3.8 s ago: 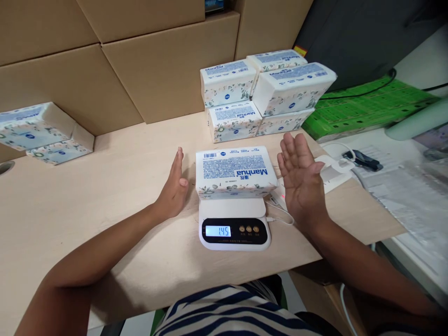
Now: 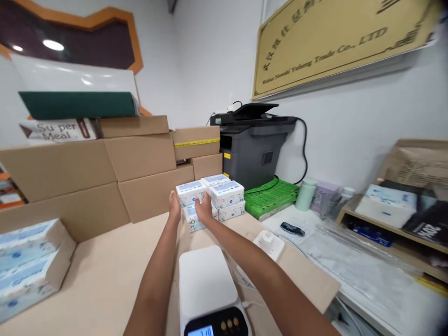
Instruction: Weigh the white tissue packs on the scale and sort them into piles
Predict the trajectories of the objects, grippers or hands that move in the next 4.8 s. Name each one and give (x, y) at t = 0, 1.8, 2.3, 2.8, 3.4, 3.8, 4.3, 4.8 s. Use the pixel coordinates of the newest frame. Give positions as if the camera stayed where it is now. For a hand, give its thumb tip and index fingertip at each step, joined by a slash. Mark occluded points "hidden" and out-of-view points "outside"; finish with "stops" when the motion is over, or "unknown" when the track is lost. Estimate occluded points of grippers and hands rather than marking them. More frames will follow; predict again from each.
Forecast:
white Manhua tissue pack: (227, 193) (203, 254) (211, 267) (213, 263) (213, 263) (213, 263) (213, 263) (154, 249)
left hand: (183, 188)/(179, 188) (163, 279)/(179, 240) (180, 276)/(194, 250) (160, 265)/(167, 244) (153, 262)/(156, 243) (153, 262)/(155, 245) (152, 265)/(154, 245) outside/(91, 251)
right hand: (194, 197)/(199, 189) (244, 306)/(230, 243) (229, 251)/(225, 227) (257, 242)/(237, 220) (258, 236)/(242, 223) (259, 239)/(241, 224) (255, 242)/(243, 225) (173, 300)/(194, 218)

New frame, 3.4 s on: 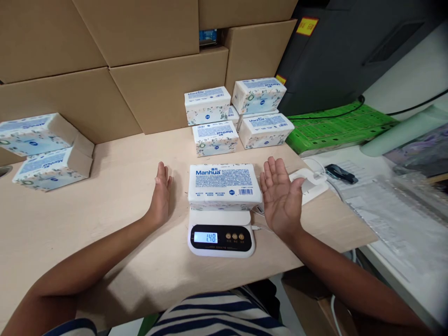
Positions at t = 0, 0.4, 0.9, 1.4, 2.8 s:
white Manhua tissue pack: (224, 187) (224, 187) (224, 187) (138, 165) (22, 169)
left hand: (153, 176)/(161, 157) (154, 176)/(159, 158) (154, 178)/(159, 159) (25, 279)/outside outside
right hand: (302, 171)/(275, 150) (302, 174)/(272, 151) (293, 178)/(275, 152) (163, 236)/(208, 131) (40, 180)/(16, 161)

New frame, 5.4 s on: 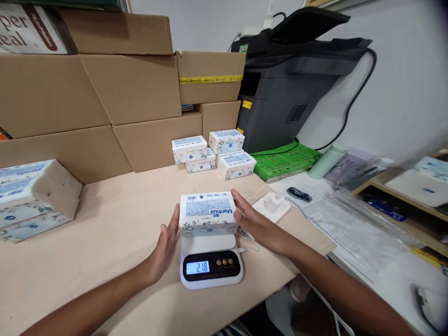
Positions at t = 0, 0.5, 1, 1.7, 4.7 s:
white Manhua tissue pack: (208, 214) (210, 215) (209, 214) (210, 214) (154, 232)
left hand: (160, 224)/(180, 204) (164, 223)/(186, 203) (172, 231)/(188, 207) (177, 234)/(186, 207) (79, 299)/(114, 233)
right hand: (231, 209)/(225, 187) (235, 197)/(224, 190) (230, 195)/(226, 186) (229, 195)/(221, 194) (175, 249)/(188, 200)

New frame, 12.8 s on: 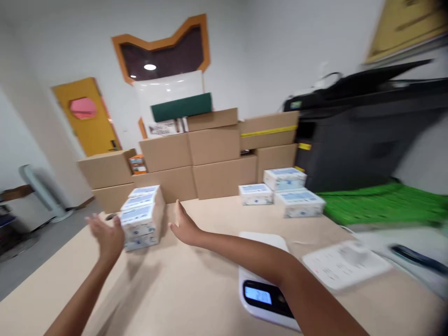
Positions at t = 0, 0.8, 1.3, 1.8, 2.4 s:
white Manhua tissue pack: (300, 203) (300, 203) (309, 187) (251, 182) (183, 214)

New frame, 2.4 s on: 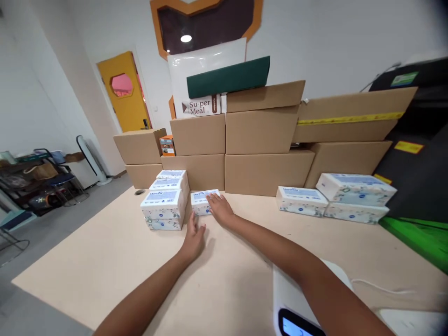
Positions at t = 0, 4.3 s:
white Manhua tissue pack: (204, 202) (214, 187)
white Manhua tissue pack: (355, 189) (325, 264)
left hand: (207, 220)/(195, 209) (270, 229)/(276, 226)
right hand: (210, 208)/(204, 197) (434, 315)/(358, 270)

